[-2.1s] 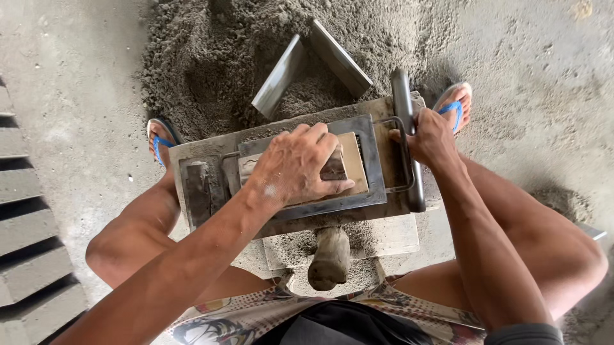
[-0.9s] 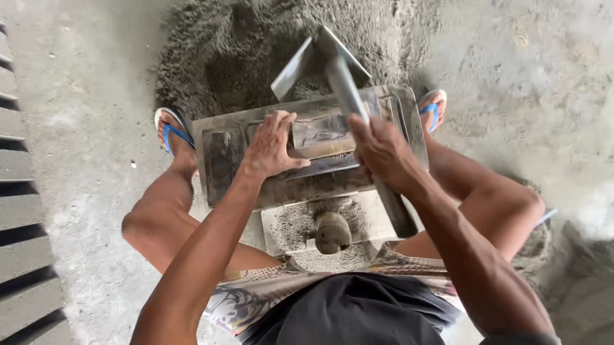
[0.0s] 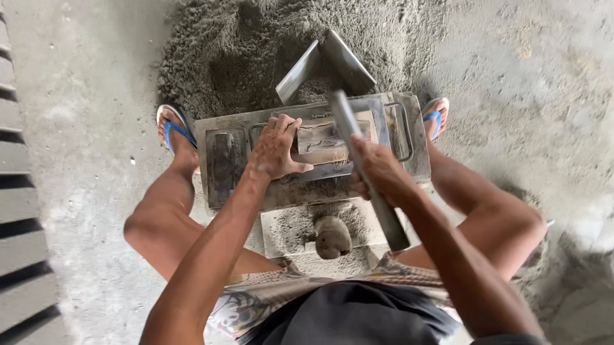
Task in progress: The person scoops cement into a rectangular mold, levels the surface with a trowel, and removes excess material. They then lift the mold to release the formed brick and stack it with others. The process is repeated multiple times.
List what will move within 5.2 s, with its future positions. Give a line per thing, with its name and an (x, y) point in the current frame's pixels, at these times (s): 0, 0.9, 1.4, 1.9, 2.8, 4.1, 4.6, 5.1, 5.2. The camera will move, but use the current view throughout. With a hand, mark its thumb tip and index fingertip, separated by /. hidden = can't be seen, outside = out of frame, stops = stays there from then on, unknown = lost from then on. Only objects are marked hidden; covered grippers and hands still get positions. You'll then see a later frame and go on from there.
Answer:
steel pipe: (369, 171) (358, 188) (398, 146) (377, 135) stops
wooden press block with handle: (320, 141) (325, 141) (329, 154) (295, 136) (169, 308) hidden hidden hidden hidden
flat metal scraper trowel: (559, 216) (559, 216) (559, 216) (559, 216) (559, 216) (559, 216) (559, 216) (559, 216) (576, 240)
left hand: (311, 176)/(299, 126) (313, 170)/(299, 126) (344, 181)/(335, 143) (305, 162)/(301, 127) (170, 283)/(144, 279) (254, 122)/(234, 99) (408, 136)/(413, 114) (541, 227)/(554, 223) (542, 232)/(551, 228)
right hand: (357, 142)/(349, 167) (350, 163)/(347, 191) (400, 155)/(406, 154) (328, 149)/(318, 121) (85, 307)/(69, 299) (321, 193)/(326, 199) (479, 172)/(481, 171) (522, 246)/(539, 254) (506, 247)/(512, 252)

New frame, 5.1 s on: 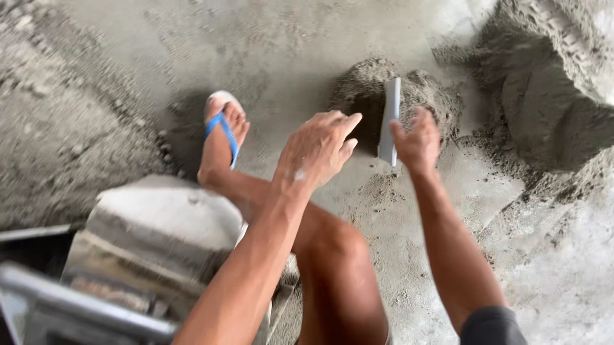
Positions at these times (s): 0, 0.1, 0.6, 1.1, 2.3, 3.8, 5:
flat metal scraper trowel: (390, 121) (400, 108) (473, 102) (417, 49) (380, 169) outside outside
left hand: (352, 147)/(361, 123) (367, 138)/(374, 116) (368, 91)/(359, 84) (313, 89)/(304, 80) (382, 132)/(371, 122) outside outside
right hand: (395, 126)/(417, 112) (389, 135)/(399, 131) (465, 124)/(473, 110) (427, 85)/(426, 74) (366, 183)/(376, 188) outside outside/(91, 333)

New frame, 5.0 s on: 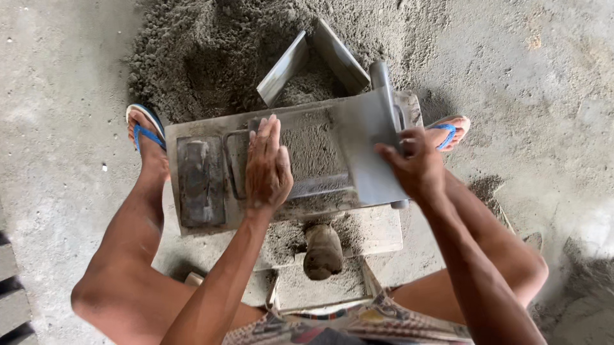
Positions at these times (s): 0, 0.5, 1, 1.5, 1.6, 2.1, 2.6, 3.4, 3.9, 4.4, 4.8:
flat metal scraper trowel: (369, 147) (376, 121) (348, 135) (369, 152) (383, 153) (397, 144) (582, 177) (431, 245) (576, 202) (412, 150) (365, 128)
left hand: (283, 152)/(280, 126) (277, 149)/(278, 121) (191, 179)/(190, 142) (279, 152)/(273, 125) (282, 152)/(277, 125) (284, 151)/(283, 123) (506, 147)/(514, 126) (572, 215)/(559, 202) (545, 148)/(547, 126) (275, 150)/(272, 125) (267, 155)/(268, 125)
right hand: (378, 153)/(399, 143) (385, 120)/(395, 102) (331, 145)/(351, 141) (362, 160)/(388, 158) (383, 156)/(406, 158) (406, 139)/(428, 144) outside (475, 252)/(470, 254) outside (428, 159)/(433, 147) (370, 133)/(374, 110)

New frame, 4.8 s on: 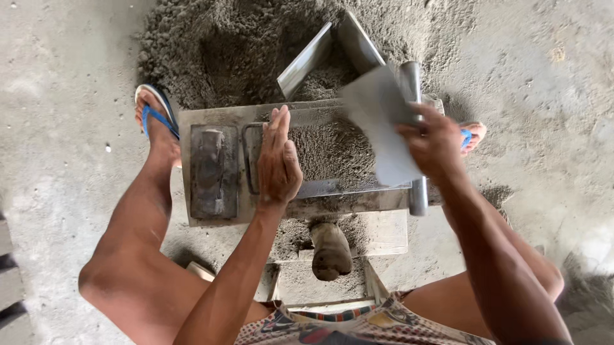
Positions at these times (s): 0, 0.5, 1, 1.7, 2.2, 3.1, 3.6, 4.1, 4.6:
flat metal scraper trowel: (384, 127) (342, 144) (332, 157) (446, 147) (536, 245) stops
dark metal press plate with handle: (214, 172) (214, 172) (214, 172) (214, 172) (214, 172) (214, 172) (205, 176) (350, 153) (345, 152)
left hand: (288, 149)/(289, 117) (233, 154)/(233, 115) (260, 149)/(261, 113) (359, 143)/(365, 110) (566, 225)/(586, 211) (238, 152)/(237, 137) (217, 162)/(186, 164) (367, 179)/(358, 145) (371, 175)/(363, 142)
right hand: (397, 134)/(403, 110) (341, 156)/(359, 147) (331, 172)/(362, 143) (488, 159)/(504, 140) (608, 261)/outside (330, 181)/(332, 165) (460, 172)/(453, 159) (439, 167)/(427, 172) (442, 168)/(434, 161)

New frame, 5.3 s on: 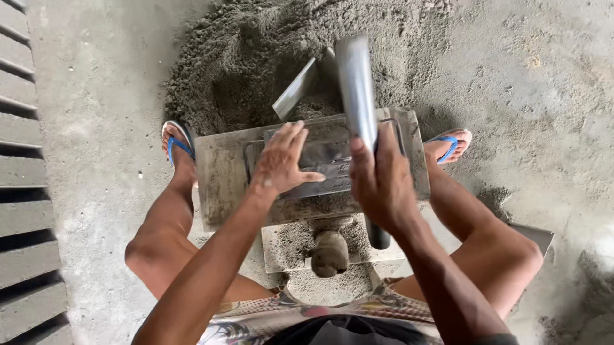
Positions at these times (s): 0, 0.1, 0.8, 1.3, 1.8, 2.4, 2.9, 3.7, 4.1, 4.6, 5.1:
steel pipe: (365, 144) (343, 177) (337, 156) (340, 187) (343, 184) (416, 151) (406, 154) stops
rectangular metal mold with handles: (324, 158) (324, 158) (324, 158) (324, 158) (324, 158) (324, 158) (326, 156) (325, 162) (348, 269) (339, 253) (332, 237)
dark metal press plate with handle: (324, 159) (322, 156) (311, 158) (318, 156) (317, 156) (325, 164) (326, 156) (324, 165) (347, 275) (345, 267) (345, 267)
left hand: (327, 182)/(306, 136) (313, 191)/(299, 142) (312, 192)/(296, 143) (310, 190)/(298, 144) (315, 187)/(297, 141) (253, 139)/(250, 145) (254, 138)/(257, 149) (279, 114)/(271, 125) (272, 248)/(274, 259) (288, 240)/(288, 246) (333, 251)/(335, 245)
right hand: (359, 144)/(358, 144) (334, 161)/(332, 179) (336, 161)/(341, 158) (329, 163)/(329, 186) (334, 175)/(335, 190) (404, 150)/(417, 161) (384, 119)/(379, 121) (401, 168)/(393, 167) (430, 232)/(417, 235) (397, 236)/(396, 244) (402, 241)/(391, 233)

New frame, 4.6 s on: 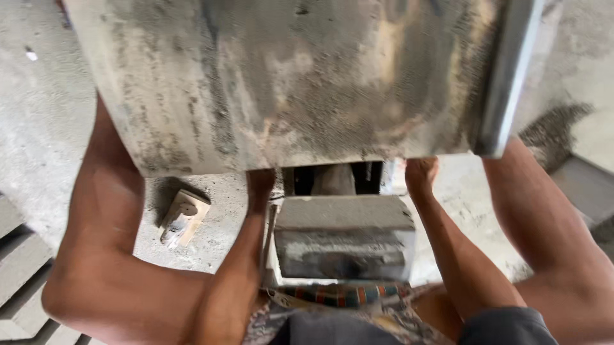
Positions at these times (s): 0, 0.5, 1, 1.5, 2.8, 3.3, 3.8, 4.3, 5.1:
dark metal press plate with handle: (343, 254) (343, 254) (352, 261) (225, 135) (141, 111) hidden hidden hidden hidden
gray cement brick: (343, 218) (343, 218) (343, 218) (343, 218) (344, 221) hidden hidden hidden outside
left hand: (271, 163)/(270, 170) (333, 247)/(336, 226) (364, 290)/(358, 252) (254, 170)/(205, 149) (246, 207)/(278, 194) unknown
right hand: (411, 160)/(406, 169) (457, 260)/(432, 221) (439, 340)/(456, 299) (257, 175)/(230, 137) (410, 197)/(386, 199) unknown

